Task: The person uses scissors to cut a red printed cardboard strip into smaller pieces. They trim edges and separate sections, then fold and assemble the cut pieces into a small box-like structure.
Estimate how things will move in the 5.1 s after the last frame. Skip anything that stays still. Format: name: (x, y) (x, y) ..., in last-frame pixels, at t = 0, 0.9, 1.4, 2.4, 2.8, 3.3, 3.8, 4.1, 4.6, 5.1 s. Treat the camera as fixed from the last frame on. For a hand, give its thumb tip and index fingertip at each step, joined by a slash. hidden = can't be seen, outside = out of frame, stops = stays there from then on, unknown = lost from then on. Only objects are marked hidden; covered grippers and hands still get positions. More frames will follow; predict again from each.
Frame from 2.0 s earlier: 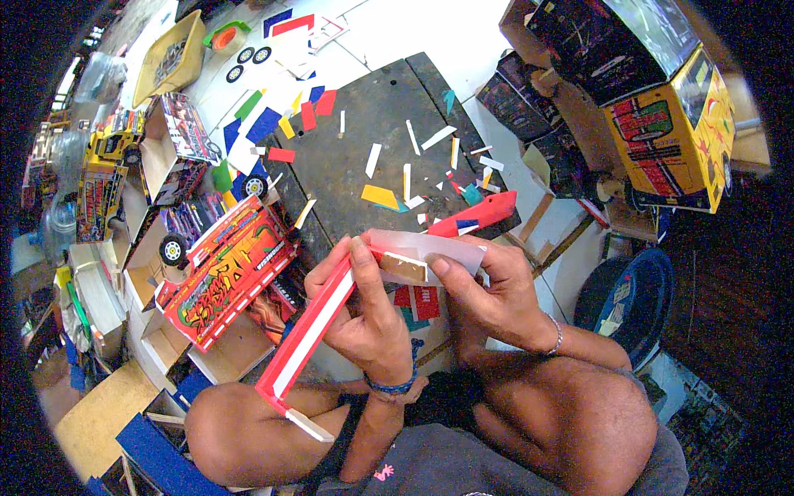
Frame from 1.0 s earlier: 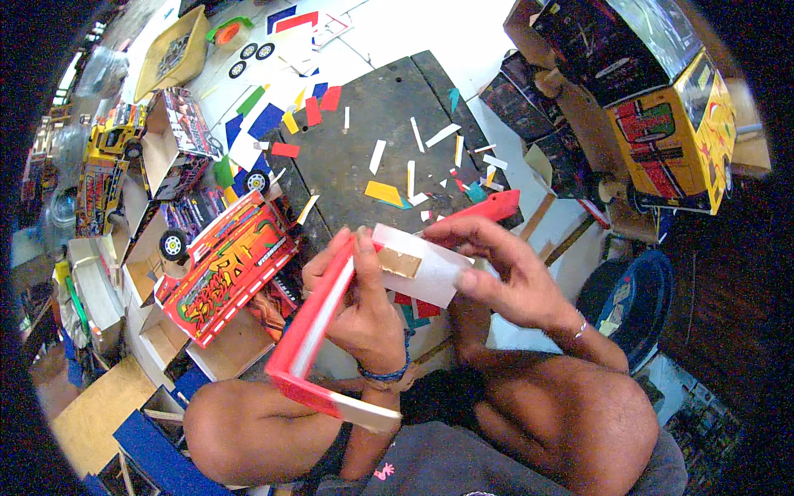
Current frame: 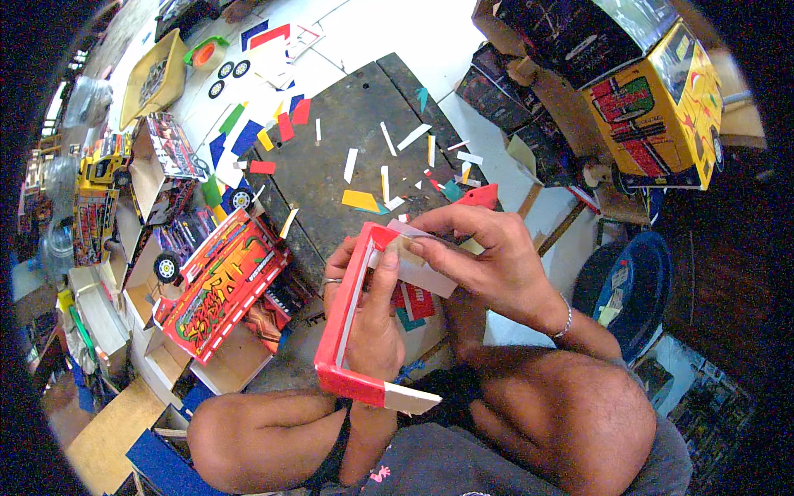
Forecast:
red U-shaped wooden frame with white-backed sticker sheet: (347, 310) (342, 298) (343, 279) (309, 281) (308, 251) (301, 247) (307, 348) (350, 322) (373, 318) (364, 316)
red utility knife: (476, 200) (476, 200) (476, 200) (453, 213) (446, 218) (464, 226) (444, 254) (470, 230) (455, 266) (449, 267)
left hand: (384, 255)/(370, 236) (372, 261)/(364, 242) (362, 257)/(354, 240) (352, 252)/(337, 245) (356, 242)/(336, 248) (350, 248)/(328, 253) (352, 308)/(332, 314) (380, 299)/(358, 298) (384, 293)/(363, 275) (381, 292)/(363, 272)
right hand: (421, 248)/(417, 229) (412, 269)/(393, 243) (400, 273)/(387, 234) (391, 202)/(387, 190) (457, 231)/(449, 214) (479, 251)/(474, 219) (444, 268)/(440, 263) (465, 243)/(463, 225) (469, 285)/(423, 252) (465, 285)/(416, 257)

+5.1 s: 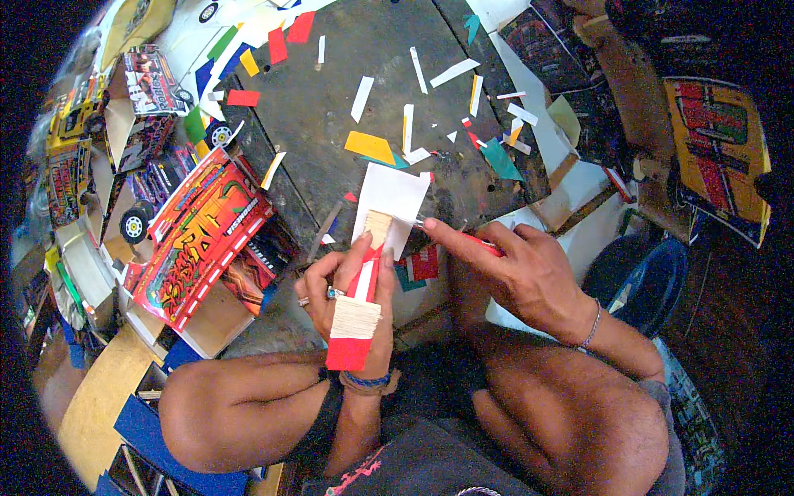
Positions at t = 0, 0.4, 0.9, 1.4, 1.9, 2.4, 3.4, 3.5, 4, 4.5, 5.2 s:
red U-shaped wooden frame with white-backed sticker sheet: (361, 288) (362, 289) (365, 288) (360, 286) (360, 285) (361, 280) (317, 277) (324, 215) (387, 127) (397, 145) (404, 140)
red utility knife: (471, 242) (471, 240) (470, 240) (466, 239) (473, 240) (484, 243) (539, 194) (535, 203) (470, 222) (453, 229) (452, 227)
left hand: (384, 260)/(365, 235) (383, 259)/(363, 236) (384, 259)/(366, 234) (383, 260)/(365, 232) (381, 261)/(360, 231) (384, 257)/(364, 229) (359, 236)/(339, 217) (377, 199)/(368, 177) (410, 162)/(399, 135) (403, 161)/(390, 128) (400, 157)/(392, 129)
right hand: (485, 264)/(434, 226) (486, 262)/(434, 223) (487, 260)/(431, 225) (492, 268)/(427, 223) (499, 266)/(434, 222) (503, 269)/(446, 224) (534, 221)/(534, 159) (532, 227)/(526, 173) (501, 244)/(463, 205) (483, 247)/(445, 210) (483, 250)/(448, 211)

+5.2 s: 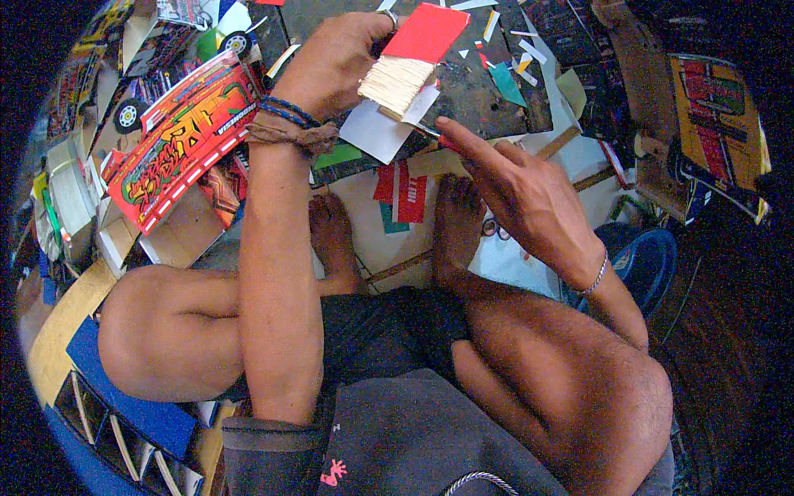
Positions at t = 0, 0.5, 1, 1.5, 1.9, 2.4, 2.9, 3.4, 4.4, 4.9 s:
red U-shaped wooden frame with white-backed sticker sheet: (416, 60) (419, 63) (433, 61) (432, 59) (417, 82) (220, 115) (336, 235) (385, 237) (403, 226) (366, 70)
red utility knife: (452, 145) (444, 143) (447, 142) (458, 149) (484, 150) (445, 75) (482, 79) stops
left hand: (410, 73)/(406, 50) (412, 68)/(414, 48) (413, 72)/(416, 51) (410, 69)/(412, 49) (407, 70)/(421, 44) (307, 64)/(297, 58) (363, 131)/(338, 128) (404, 166)/(373, 120) (398, 161)/(359, 121) (402, 156)/(375, 126)
right hand: (480, 177)/(450, 126) (487, 195)/(449, 125) (497, 192)/(455, 127) (499, 193)/(461, 134) (502, 185)/(479, 132) (455, 100)/(468, 68) (416, 151)/(424, 80) (447, 146)/(443, 119) (450, 196)/(417, 140) (443, 207)/(419, 139)

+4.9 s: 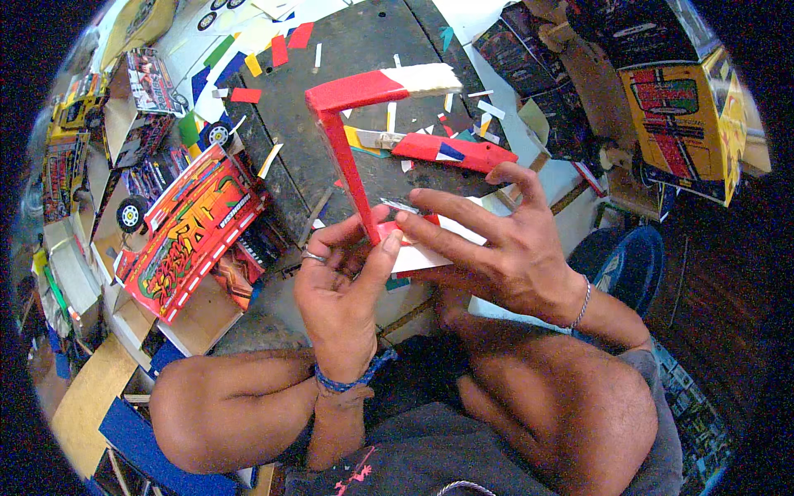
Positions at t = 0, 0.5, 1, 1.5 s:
left hand: (392, 242)/(364, 217) (404, 245)/(372, 223) (386, 240)/(371, 202) (387, 242)/(369, 202)
right hand: (434, 274)/(404, 227) (447, 263)/(418, 224) (444, 258)/(417, 227) (436, 258)/(416, 233)

